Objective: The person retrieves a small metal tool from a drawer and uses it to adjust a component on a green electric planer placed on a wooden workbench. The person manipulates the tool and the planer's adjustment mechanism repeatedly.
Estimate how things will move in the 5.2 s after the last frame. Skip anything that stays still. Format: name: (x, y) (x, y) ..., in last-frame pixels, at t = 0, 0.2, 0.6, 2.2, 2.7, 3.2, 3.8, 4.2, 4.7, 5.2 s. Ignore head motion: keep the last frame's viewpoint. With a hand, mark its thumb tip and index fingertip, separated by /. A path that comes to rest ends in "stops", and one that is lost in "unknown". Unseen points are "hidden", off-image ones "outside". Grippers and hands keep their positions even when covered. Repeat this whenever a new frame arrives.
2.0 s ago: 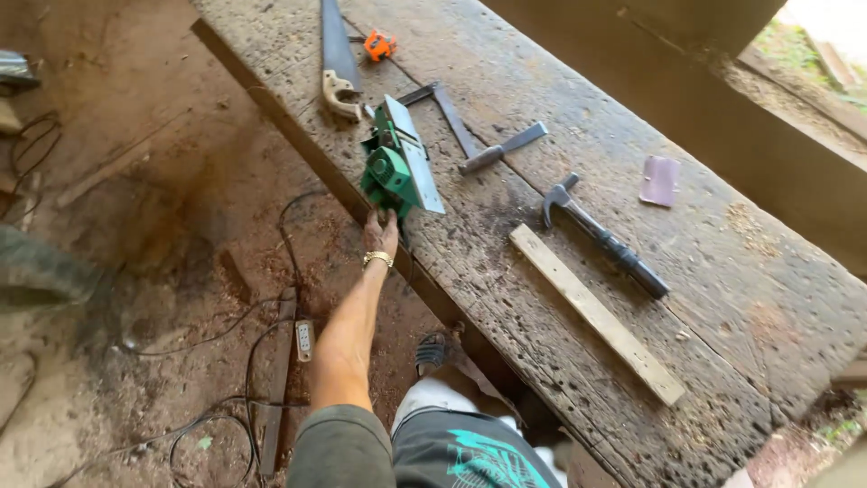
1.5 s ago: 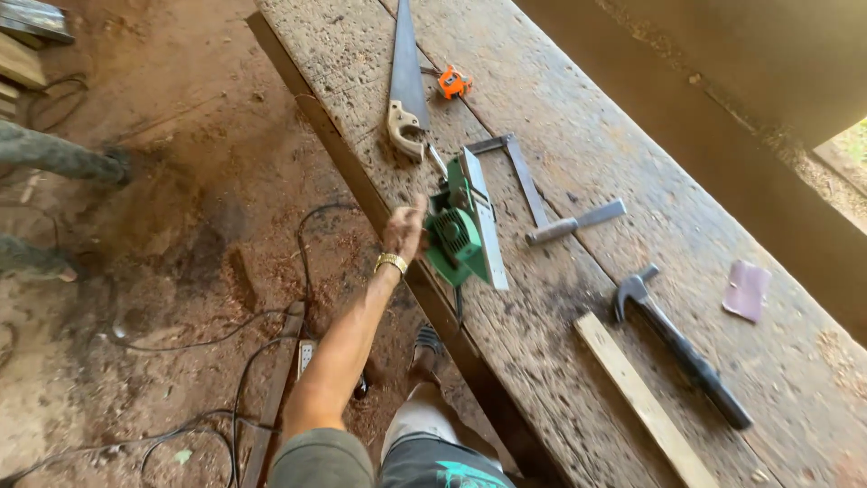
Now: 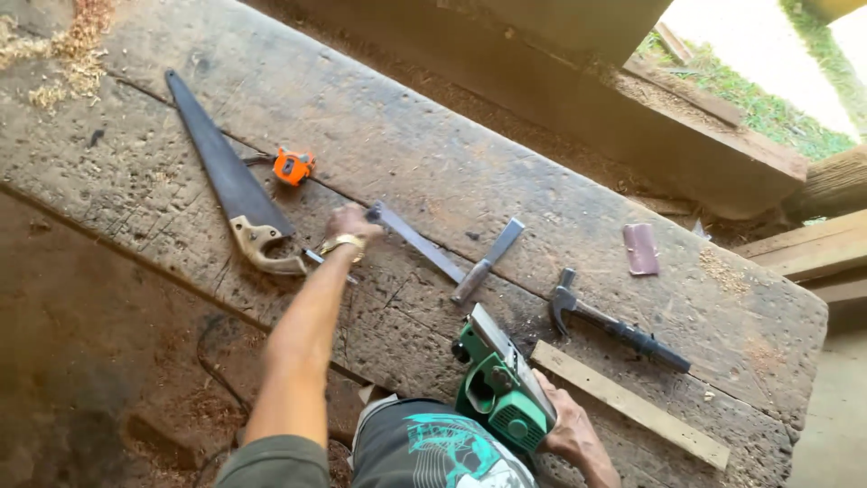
green electric planer: (504, 384) (498, 377) (500, 375) hidden hidden (455, 348) (463, 346) (466, 348) (444, 337) (487, 343)
metal try square with dark handle: (400, 228) (347, 188) (491, 236) (138, 158) stops
wood-handled chisel: (488, 260) (488, 260) (504, 235) (167, 161) stops
hand saw with pale handle: (233, 183) (233, 183) (233, 183) (235, 176) (188, 124) (203, 200) stops
orange tape measure: (291, 167) (291, 167) (291, 167) (291, 167) (291, 167) (230, 125) (241, 136) (241, 136) (241, 136) hidden
left hand: (372, 232)/(363, 227) (331, 219)/(324, 215) (493, 289)/(476, 269) (262, 240)/(223, 207) (228, 198)/(225, 149) (244, 139)/(240, 121) (314, 230)/(301, 199) (429, 303)/(403, 267) (462, 314)/(408, 272) (476, 323)/(428, 305)
right hand: (518, 429)/(521, 378) (521, 436)/(532, 363) (543, 412)/(533, 361) unknown

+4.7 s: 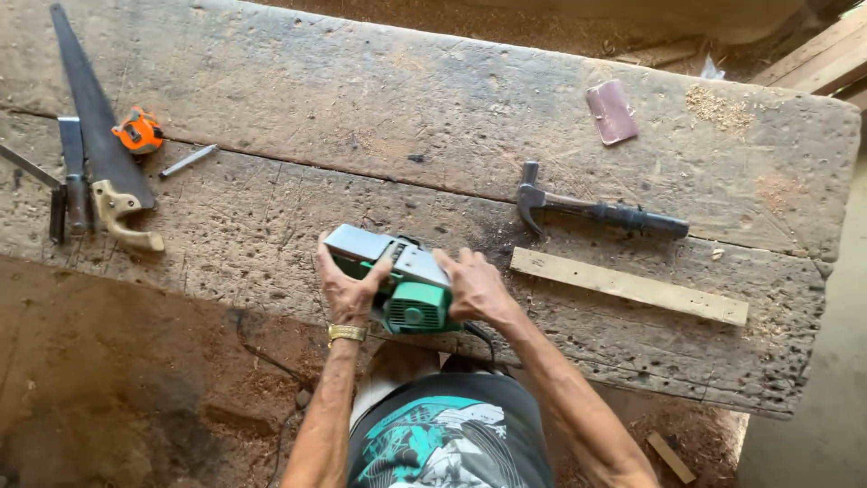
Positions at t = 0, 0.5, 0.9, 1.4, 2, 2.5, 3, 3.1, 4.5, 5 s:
green electric planer: (398, 281) (442, 275) (443, 273) (443, 273) (443, 273) (443, 273) (443, 273) (443, 273) (443, 273) (434, 280)
wooden drawer: hidden (348, 371) (348, 371) (320, 343) (308, 328) (295, 355) (314, 358) (319, 357) (328, 326) (328, 326)
small metal T-handle wrench: hidden hidden hidden hidden hidden (321, 381) (334, 400) (325, 419) (545, 253) (510, 237)
left hand: (393, 254)/(327, 226) (405, 261)/(354, 255) (296, 309)/(271, 299) (149, 310)/(173, 291) (140, 311)/(161, 302) (159, 407)/(179, 418) (278, 430)/(318, 416) (290, 433)/(328, 421) (344, 285)/(338, 265) (384, 236)/(378, 239)
right hand: (455, 300)/(429, 249) (491, 290)/(454, 243) (498, 353)/(505, 340) (498, 340)/(493, 341) (476, 366)/(484, 368) (369, 416)/(378, 409) (342, 405)/(349, 399) (340, 424)/(342, 415) (570, 253)/(573, 244) (528, 233)/(508, 249)

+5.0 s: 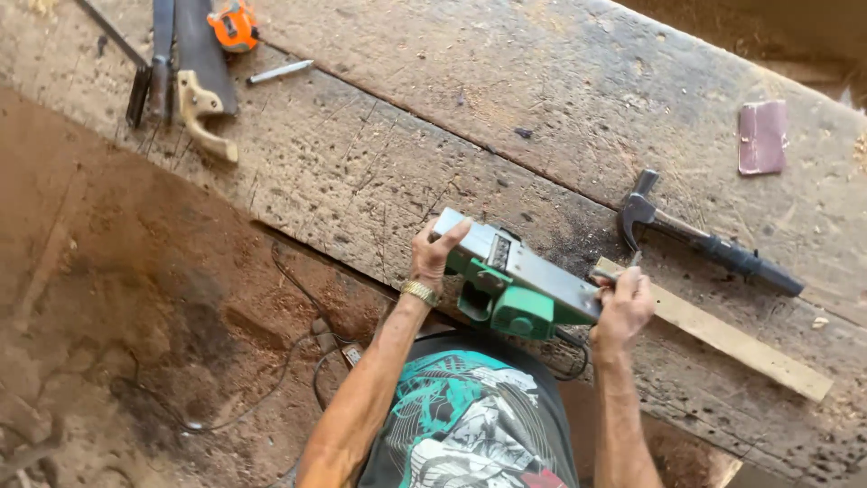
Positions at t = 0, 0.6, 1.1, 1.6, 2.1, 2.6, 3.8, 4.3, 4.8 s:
small metal T-handle wrench: (626, 268) (525, 228) (502, 211) (500, 208) (503, 210) (495, 205) (521, 199) (504, 242) (500, 225)
left hand: (472, 222)/(459, 220) (502, 299)/(498, 262) (500, 321)/(491, 269) (497, 321)/(487, 273) (496, 315)/(482, 269) (498, 243)/(482, 198) (497, 233)/(486, 204) (498, 289)/(485, 267) (480, 288)/(474, 266)
right hand: (639, 265)/(610, 275) (528, 223)/(534, 224) (487, 225)/(499, 229) (490, 230)/(503, 230) (498, 230)/(506, 232) (491, 226)/(501, 223) (517, 191)/(528, 209) (490, 239)/(503, 238) (488, 242)/(503, 243)

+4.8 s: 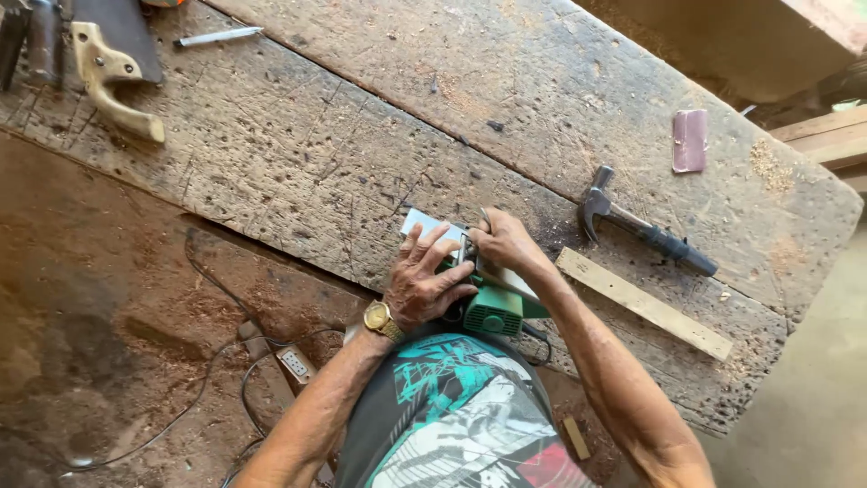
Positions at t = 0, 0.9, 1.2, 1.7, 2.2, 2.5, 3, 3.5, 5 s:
green electric planer: (485, 279) (474, 273) (484, 279) (505, 272) (494, 282) (493, 285) (484, 279) (482, 275) (472, 331)
small metal T-handle wrench: (484, 221) (474, 219) (476, 223) (481, 229) (486, 236) (479, 236) (470, 233) hidden hidden
left hand: (479, 286)/(473, 264) (473, 279)/(465, 255) (488, 226)/(471, 198) (497, 249)/(473, 230) (473, 289)/(474, 266) (468, 293)/(471, 270) (464, 290)/(466, 268) (486, 252)/(461, 218) (470, 295)/(412, 302)
right hand: (468, 237)/(482, 238) (471, 233)/(481, 238) (470, 236)/(473, 240) (459, 250)/(467, 240) (473, 247)/(490, 240) (473, 247)/(480, 241) (465, 250)/(479, 248) (458, 254)/(476, 250) (511, 249)/(483, 246)

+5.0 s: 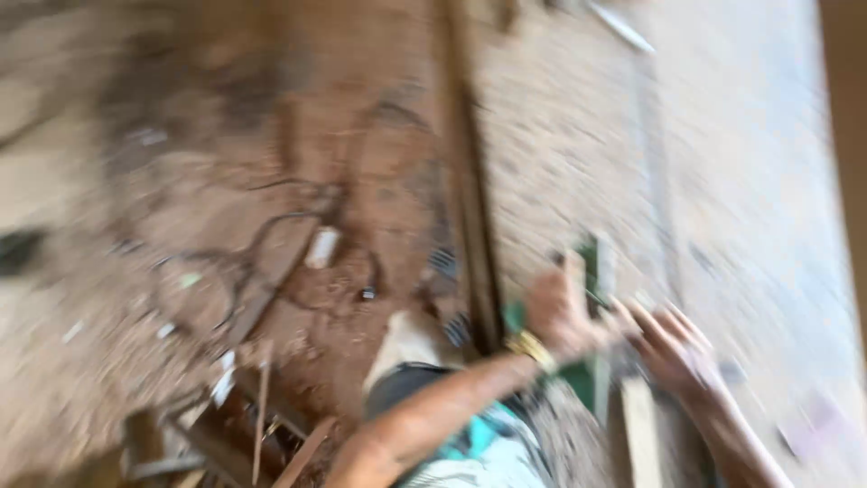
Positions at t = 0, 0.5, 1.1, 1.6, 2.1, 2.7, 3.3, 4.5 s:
green electric planer: (585, 332) (610, 319) stops
small metal T-handle wrench: hidden (667, 308) (630, 318) (630, 316) (646, 317) (630, 318) (647, 308) (652, 305)
left hand: (623, 311)/(577, 268) (623, 297)/(592, 246) (625, 300)/(604, 248) (625, 301)/(604, 250) stops
right hand: (637, 340)/(627, 313) (682, 318)/(674, 309) (637, 311)/(630, 311) (636, 311)/(630, 312) (655, 310)/(649, 314) (637, 310)/(631, 312) (648, 311)/(643, 311) (658, 315)/(649, 311)

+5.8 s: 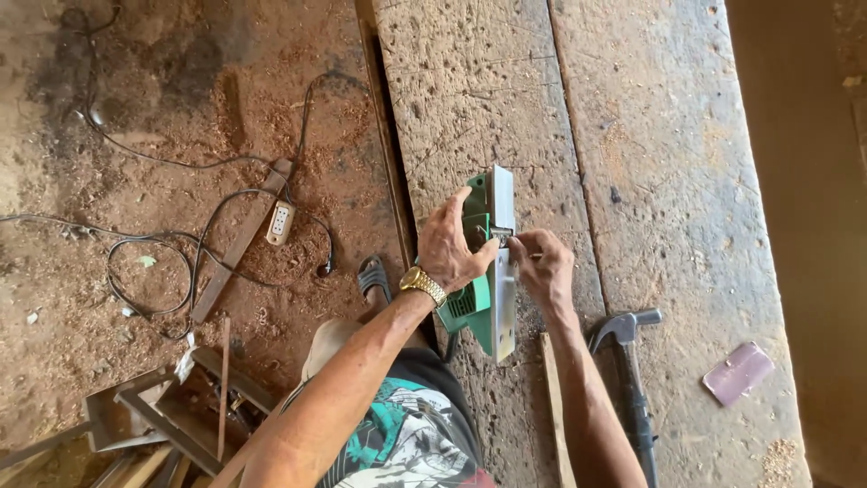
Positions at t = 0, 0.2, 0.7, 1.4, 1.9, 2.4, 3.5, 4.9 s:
small metal T-handle wrench: (522, 249) (514, 241) (509, 234) (525, 240) (513, 236) stops

